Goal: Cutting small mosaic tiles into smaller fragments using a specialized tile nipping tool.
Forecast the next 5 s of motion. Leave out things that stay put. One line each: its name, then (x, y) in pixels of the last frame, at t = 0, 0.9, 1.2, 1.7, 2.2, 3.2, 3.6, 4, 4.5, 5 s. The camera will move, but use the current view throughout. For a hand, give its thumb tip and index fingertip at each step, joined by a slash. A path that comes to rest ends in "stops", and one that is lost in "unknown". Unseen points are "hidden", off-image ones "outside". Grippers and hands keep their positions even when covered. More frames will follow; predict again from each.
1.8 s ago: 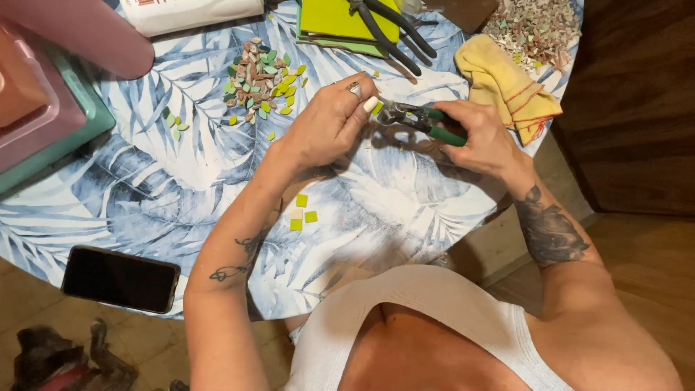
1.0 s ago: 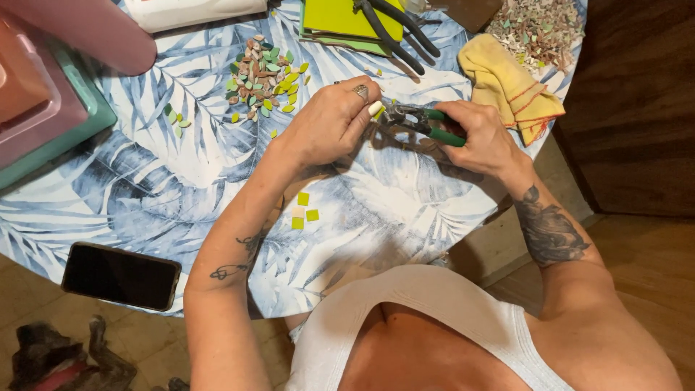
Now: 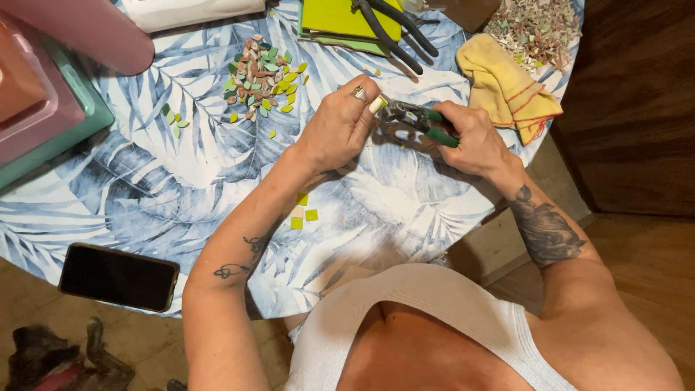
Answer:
lime green tile fragment: (382, 101) (383, 114) (387, 106) (387, 108) (388, 109) (387, 117) stops
left hand: (375, 101)/(374, 109) (376, 110)/(374, 118) (380, 106)/(380, 112) (380, 107)/(381, 115) (380, 107)/(381, 116) (380, 113)/(378, 123) (378, 115)/(381, 122) (378, 119)/(380, 123) (379, 119)/(383, 122) (379, 116)/(387, 122)
right hand: (433, 136)/(431, 122) (445, 136)/(433, 117) (443, 137)/(435, 125) (446, 139)/(436, 124) (446, 138)/(436, 125) (447, 137)/(444, 131) (451, 144)/(441, 121) (442, 143)/(440, 118) (442, 141)/(444, 127) (447, 139)/(444, 131)

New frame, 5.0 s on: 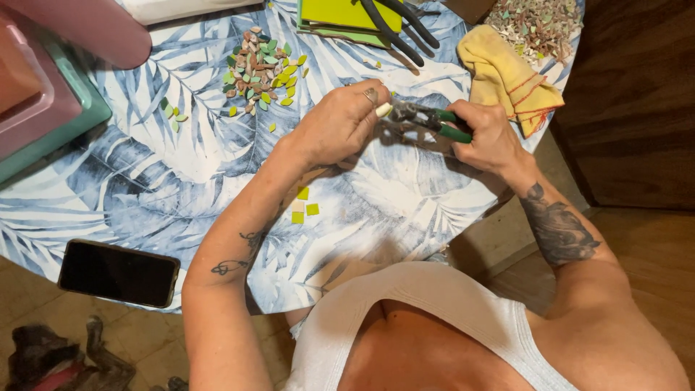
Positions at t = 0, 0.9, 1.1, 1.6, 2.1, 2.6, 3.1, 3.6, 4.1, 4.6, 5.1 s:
green-handled tile nippers: (429, 118) (436, 98) (429, 93) (414, 102) (410, 105) (413, 108) (416, 109) (418, 113) (418, 115) stops
lime green tile fragment: (388, 111) (382, 93) (373, 84) (371, 86) (370, 89) (373, 93) (375, 90) (379, 95) (377, 102) stops
left hand: (380, 107)/(388, 113) (372, 82)/(376, 87) (365, 73)/(376, 75) (371, 71)/(367, 73) (370, 73)/(366, 75) (371, 77)/(368, 80) (368, 81)/(362, 98) (373, 89)/(366, 100) (369, 96)/(361, 108) (372, 95)/(370, 104) (373, 100)/(368, 110)
right hand: (448, 132)/(445, 123) (421, 120)/(421, 111) (426, 122)/(425, 109) (432, 122)/(426, 102) (432, 127)/(422, 97) (432, 122)/(424, 112) (434, 124)/(425, 113) (432, 127)/(425, 111) (434, 129)/(425, 113) (436, 129)/(431, 121) (441, 132)/(436, 129)

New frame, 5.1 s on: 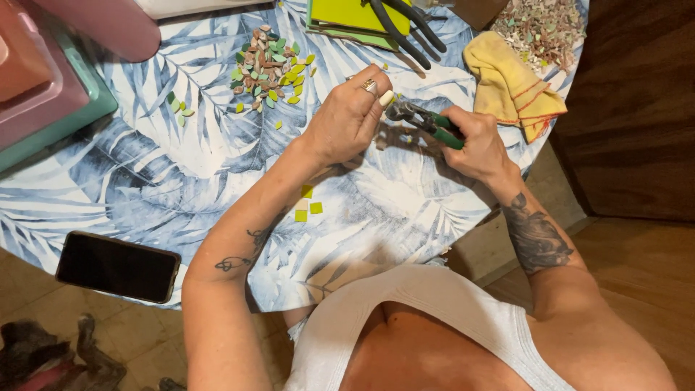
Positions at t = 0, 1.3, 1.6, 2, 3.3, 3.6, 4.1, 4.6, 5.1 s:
green-handled tile nippers: (426, 121) (429, 118) (429, 120) (431, 124) (437, 120) stops
lime green tile fragment: (391, 101) (393, 103) (394, 104) (396, 104) (401, 103) (401, 106) stops
left hand: (384, 98)/(377, 109) (384, 101)/(381, 106) (386, 101)/(384, 110) (383, 106)/(384, 112) (389, 108)/(388, 110) (386, 110)/(386, 119) (387, 111)/(386, 117) stops
right hand: (446, 134)/(441, 132) (448, 132)/(441, 122) (448, 134)/(441, 127) (457, 141)/(448, 132) (457, 135)/(446, 123) (461, 140)/(451, 130) (461, 139)/(450, 115) (456, 139)/(451, 122) (453, 138)/(449, 123)

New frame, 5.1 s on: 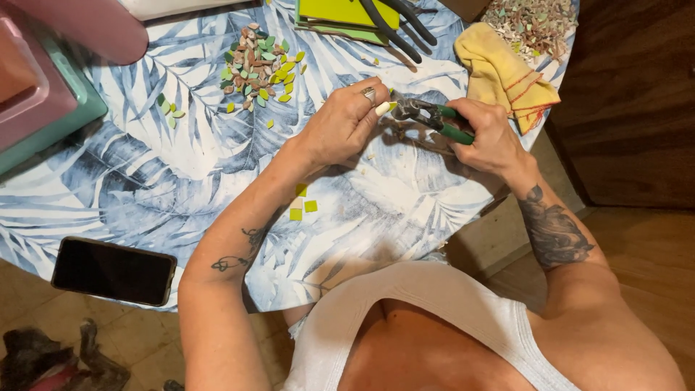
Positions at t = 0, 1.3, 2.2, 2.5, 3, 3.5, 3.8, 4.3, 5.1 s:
lime green tile fragment: (392, 105) (394, 104) (393, 100) (391, 100) (387, 101) (388, 102) (387, 104) (387, 101) (382, 94)
left hand: (383, 104)/(382, 114) (383, 102)/(383, 114) (383, 101)/(372, 115) (377, 106)/(376, 113) (381, 100)/(373, 110) (374, 109)/(372, 112) (374, 109)/(373, 112) (381, 96)/(373, 112) (374, 92)/(364, 114)

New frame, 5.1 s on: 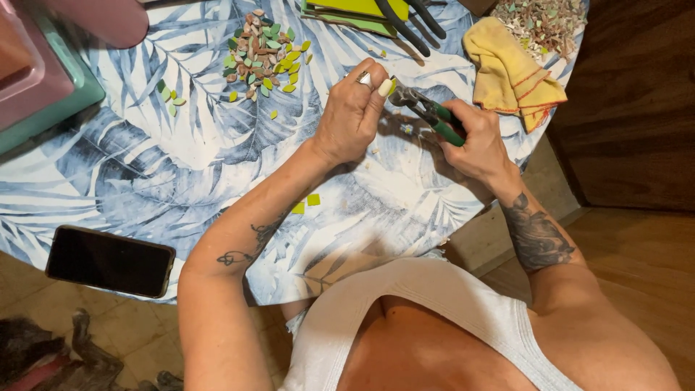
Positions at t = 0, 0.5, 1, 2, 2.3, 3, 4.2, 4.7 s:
green-handled tile nippers: (429, 112) (429, 111) (443, 97) (473, 72) (474, 72) (486, 67) (441, 91) (419, 97)
lime green tile fragment: (392, 87) (393, 88) (396, 84) hidden hidden (287, 88) stops
lime green square tile: (306, 184) (306, 184) (306, 184) (306, 184) (306, 184) (309, 181) (401, 62) (394, 58)
left hand: (384, 84)/(373, 106) (387, 85)/(374, 106) (390, 81)/(389, 95) (302, 83)/(299, 89) (297, 84)/(287, 93) (299, 190)/(295, 178) (384, 83)/(396, 53) (385, 60)/(387, 47)
right hand: (445, 128)/(437, 116) (444, 127)/(437, 114) (446, 124)/(440, 103) (450, 109)/(443, 99) (452, 106)/(445, 100) (458, 106)/(451, 93) (448, 120)/(445, 89) (436, 122)/(435, 90)

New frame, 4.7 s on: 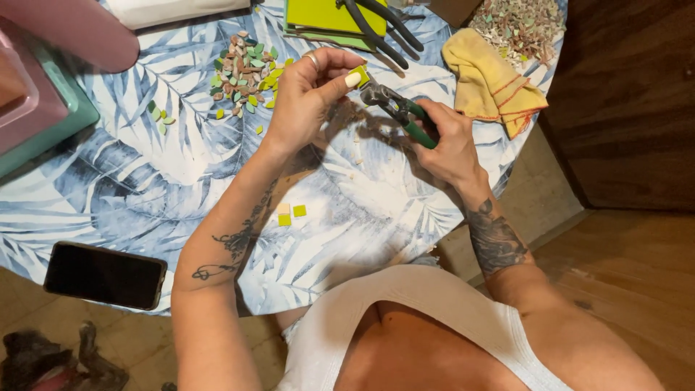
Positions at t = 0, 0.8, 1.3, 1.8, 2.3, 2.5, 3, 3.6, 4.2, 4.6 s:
lime green square tile: (359, 77) (357, 73) (361, 76) (362, 81) (366, 85) (365, 84) (369, 88) (367, 88) (366, 93) (366, 95)
left hand: (357, 77)/(359, 65) (349, 74)/(353, 64) (354, 76)/(355, 69) (355, 79)/(358, 75) (359, 84)/(362, 80) (359, 81)/(360, 80) (361, 85)/(362, 83) (360, 86)/(363, 80) (354, 90)/(365, 84) (354, 93)/(365, 85)
right hand: (416, 133)/(413, 102) (419, 129)/(413, 93) (415, 127)/(412, 94) (421, 125)/(414, 103) (423, 128)/(416, 113) (421, 131)/(415, 105) (423, 125)/(421, 116) (425, 133)/(413, 105) (423, 134)/(413, 109) (423, 132)/(413, 115)

